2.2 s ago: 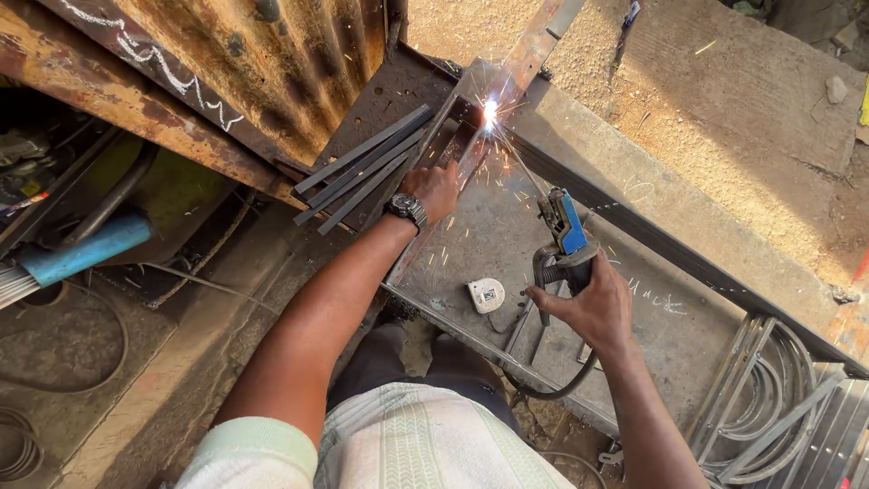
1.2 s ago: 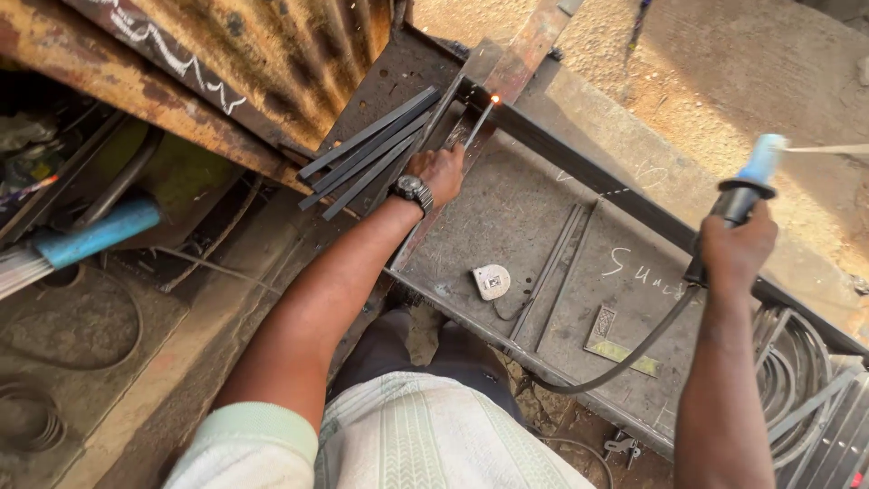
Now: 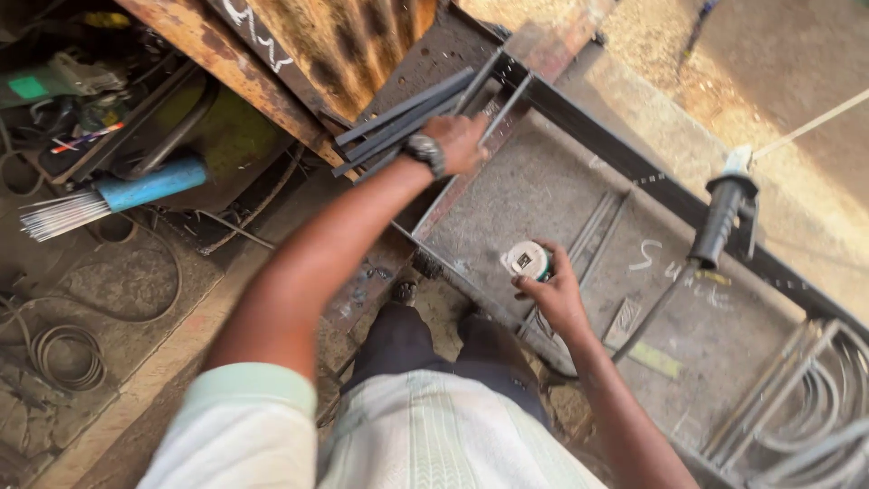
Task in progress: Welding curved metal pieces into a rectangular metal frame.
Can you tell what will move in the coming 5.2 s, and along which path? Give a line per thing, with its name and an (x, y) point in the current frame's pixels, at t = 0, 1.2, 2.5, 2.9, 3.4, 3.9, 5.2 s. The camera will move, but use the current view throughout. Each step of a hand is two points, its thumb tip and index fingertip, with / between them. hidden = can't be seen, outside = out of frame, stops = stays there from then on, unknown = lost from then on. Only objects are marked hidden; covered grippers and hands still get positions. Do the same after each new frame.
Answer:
blue and black welding electrode holder: (725, 206) (725, 206) (725, 206) (725, 206) (783, 214) (752, 353) (556, 343)
white and green tape measure: (527, 262) (599, 317) (592, 294) (541, 281) stops
short straight steel bar: (471, 156) (524, 169) (520, 171) (522, 165) (518, 168) (498, 165) hidden
left hand: (487, 156)/(473, 134) (515, 176)/(523, 184) (496, 182)/(513, 187) (489, 185)/(512, 188) (485, 181)/(503, 190) (467, 173)/(487, 180) unknown
right hand: (516, 282)/(532, 245) (574, 312)/(584, 302) (573, 296)/(581, 282) (614, 248)/(632, 234) (749, 244)/(775, 222) (771, 405)/(772, 397) (583, 427)/(605, 343)

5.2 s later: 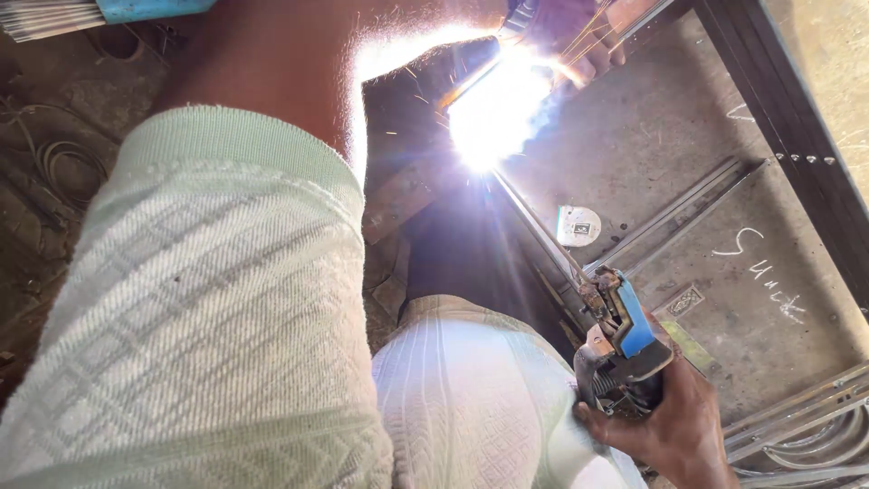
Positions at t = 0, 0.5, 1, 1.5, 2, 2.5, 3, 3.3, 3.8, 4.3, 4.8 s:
right hand: (580, 410)/(638, 327) (584, 414)/(636, 330) (579, 406)/(626, 334) (582, 409)/(625, 343) (590, 405)/(629, 341) (587, 400)/(625, 341) (588, 403)/(623, 339) (590, 403)/(622, 339) (592, 402)/(626, 337) (589, 401)/(618, 331) (589, 399)/(618, 332)

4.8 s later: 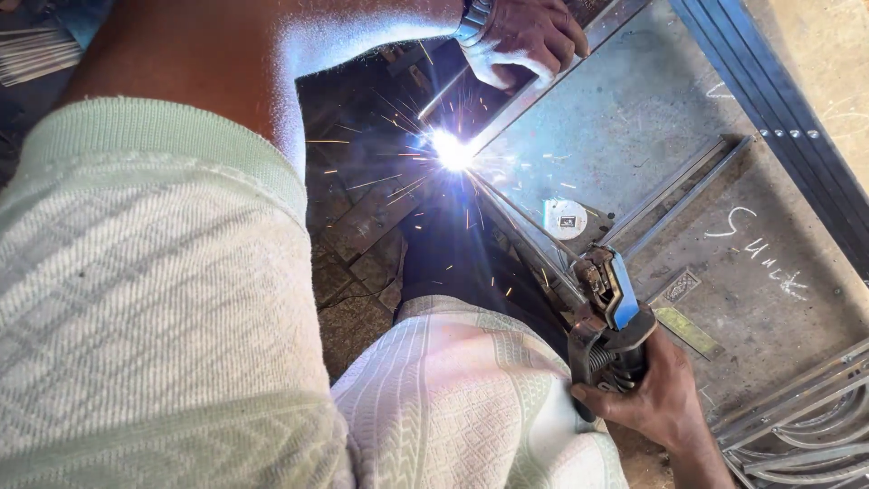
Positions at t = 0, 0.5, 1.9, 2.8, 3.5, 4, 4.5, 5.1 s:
blue and black welding electrode holder: (614, 321) (653, 330) outside hidden hidden hidden hidden hidden
white and green tape measure: (565, 219) (565, 219) (597, 217) outside outside outside outside outside
short straight steel bar: hidden hidden (770, 424) (770, 424) (765, 462) (736, 407) (726, 442) (714, 435)
short straight steel bar: (550, 68) (546, 64) (516, 44) (516, 44) (516, 44) hidden hidden hidden
left hand: (508, 79)/(534, 80) (505, 75)/(530, 80) (544, 188)/(551, 133) (645, 471)/(651, 426) outside (764, 434)/(758, 422) (760, 473)/(781, 442) (765, 456)/(782, 431)
right hand: (584, 390)/(611, 321) (600, 390)/(634, 325) outside (581, 470)/(569, 462) outside outside outside outside

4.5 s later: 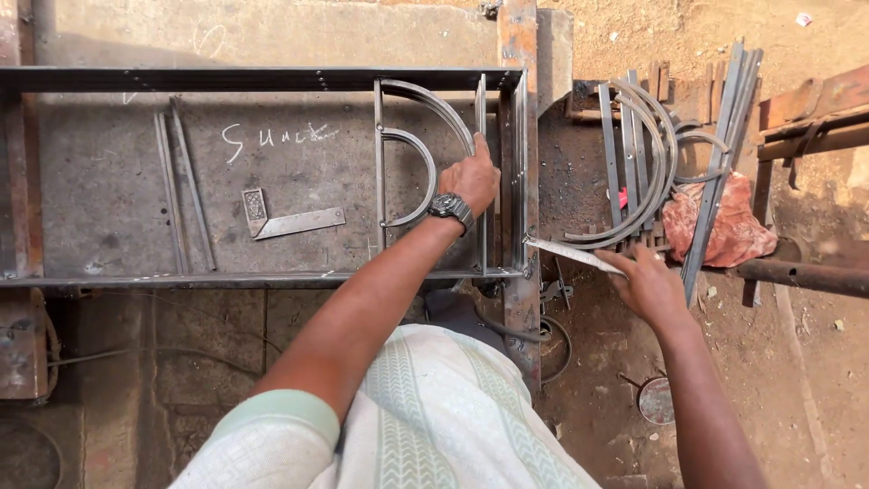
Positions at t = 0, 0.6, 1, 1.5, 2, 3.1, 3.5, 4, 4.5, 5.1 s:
white and green tape measure: (634, 273) (645, 298) (618, 261) (588, 245) (659, 134) (628, 101) (626, 101) (575, 178) (548, 202) (548, 202)
short straight steel bar: (482, 174) (476, 179) (477, 183) (475, 183) (474, 183) (472, 186) (472, 185) (472, 185) (472, 186) (468, 191)
left hand: (493, 169)/(474, 131) (480, 153)/(470, 122) (481, 146)/(474, 140) (483, 145)/(473, 141) (480, 141)/(474, 142) (477, 144)/(470, 140) (476, 143)/(470, 138) (477, 142)/(471, 136) (478, 144)/(471, 140) (478, 156)/(466, 143)
right hand: (613, 279)/(599, 252) (621, 300)/(620, 281) (599, 262)/(603, 256) (580, 260)/(561, 245) (634, 148)/(640, 136) (608, 114)/(614, 98) (607, 114)/(613, 100) (569, 171)/(575, 155) (583, 270)/(594, 277) (528, 323)/(520, 326)

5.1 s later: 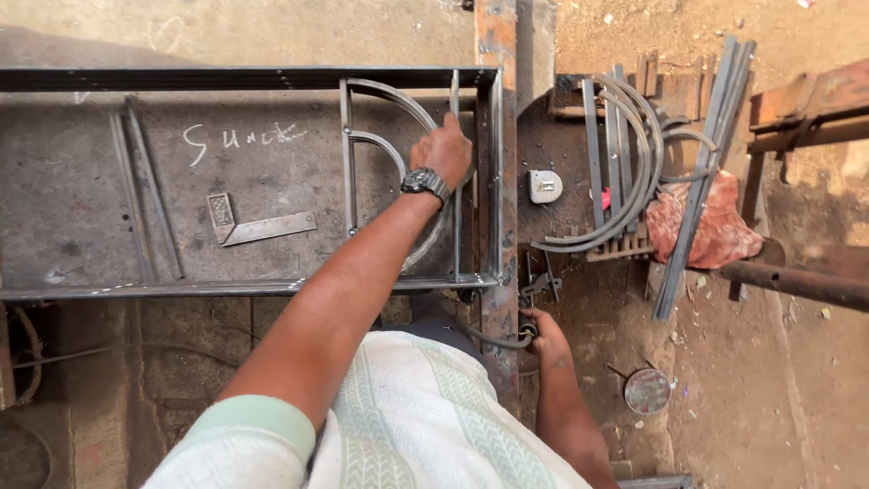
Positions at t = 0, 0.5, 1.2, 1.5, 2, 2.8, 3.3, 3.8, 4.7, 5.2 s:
blue and black welding electrode holder: (528, 327) (617, 365) (553, 224) (519, 205) (511, 199) (510, 199) (512, 198) (513, 200) (643, 364) (528, 329)
short straight steel bar: (456, 177) (456, 170) (456, 176) (456, 176) (457, 176) (455, 177) (456, 178) (457, 178) (452, 167) (447, 161)
left hand: (465, 140)/(452, 126) (454, 136)/(445, 127) (450, 138)/(439, 123) (447, 138)/(439, 120) (453, 136)/(442, 127) (458, 139)/(449, 148) (455, 139)/(442, 125) (455, 140)/(443, 130) (455, 138)/(441, 115) (442, 247)/(459, 247)
right hand: (523, 305)/(515, 308) (584, 358)/(596, 356) (508, 271)/(556, 234) (480, 252)/(530, 215) (473, 250)/(526, 207) (471, 250)/(523, 207) (473, 249)/(524, 209) (473, 249)/(525, 207) (627, 348)/(640, 340) (529, 300)/(520, 301)

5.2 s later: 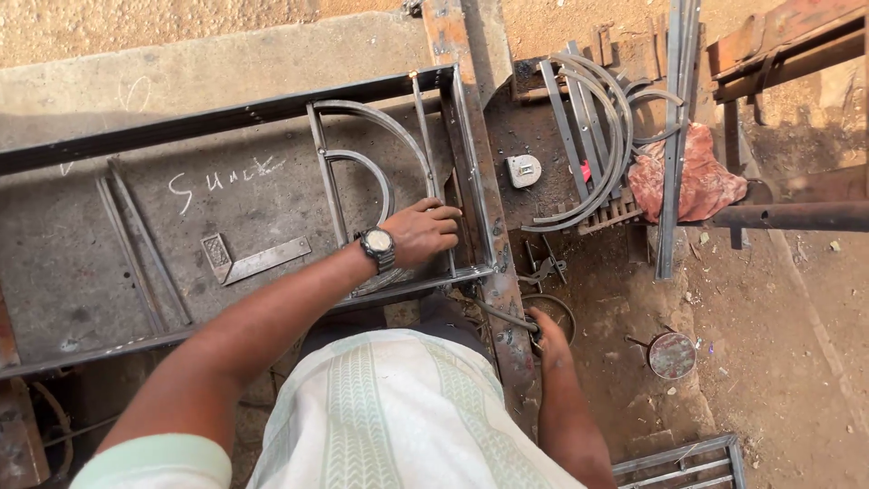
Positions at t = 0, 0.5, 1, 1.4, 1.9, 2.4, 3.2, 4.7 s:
blue and black welding electrode holder: (535, 330) (527, 310) hidden hidden hidden hidden hidden (510, 297)
white and green tape measure: (523, 170) (523, 170) (548, 185) (459, 226) (526, 239) (499, 229) (496, 231) (441, 190)
short straight steel bar: (434, 177) (427, 176) (408, 152) (408, 152) (408, 152) (381, 151) (375, 144) (368, 141)
left hand: (434, 241)/(450, 240) (433, 240)/(438, 243) (355, 259)/(359, 220) (301, 282)/(308, 250) (345, 225)/(387, 195) (350, 224)/(410, 196) (347, 222)/(398, 197) (349, 216)/(406, 194)
right hand: (533, 304)/(524, 307) (515, 190)/(537, 161) (520, 202)/(546, 168) (468, 232)/(443, 227) (514, 251)/(511, 238) (488, 243)/(483, 230) (486, 245)/(483, 234) (499, 287)/(512, 292)

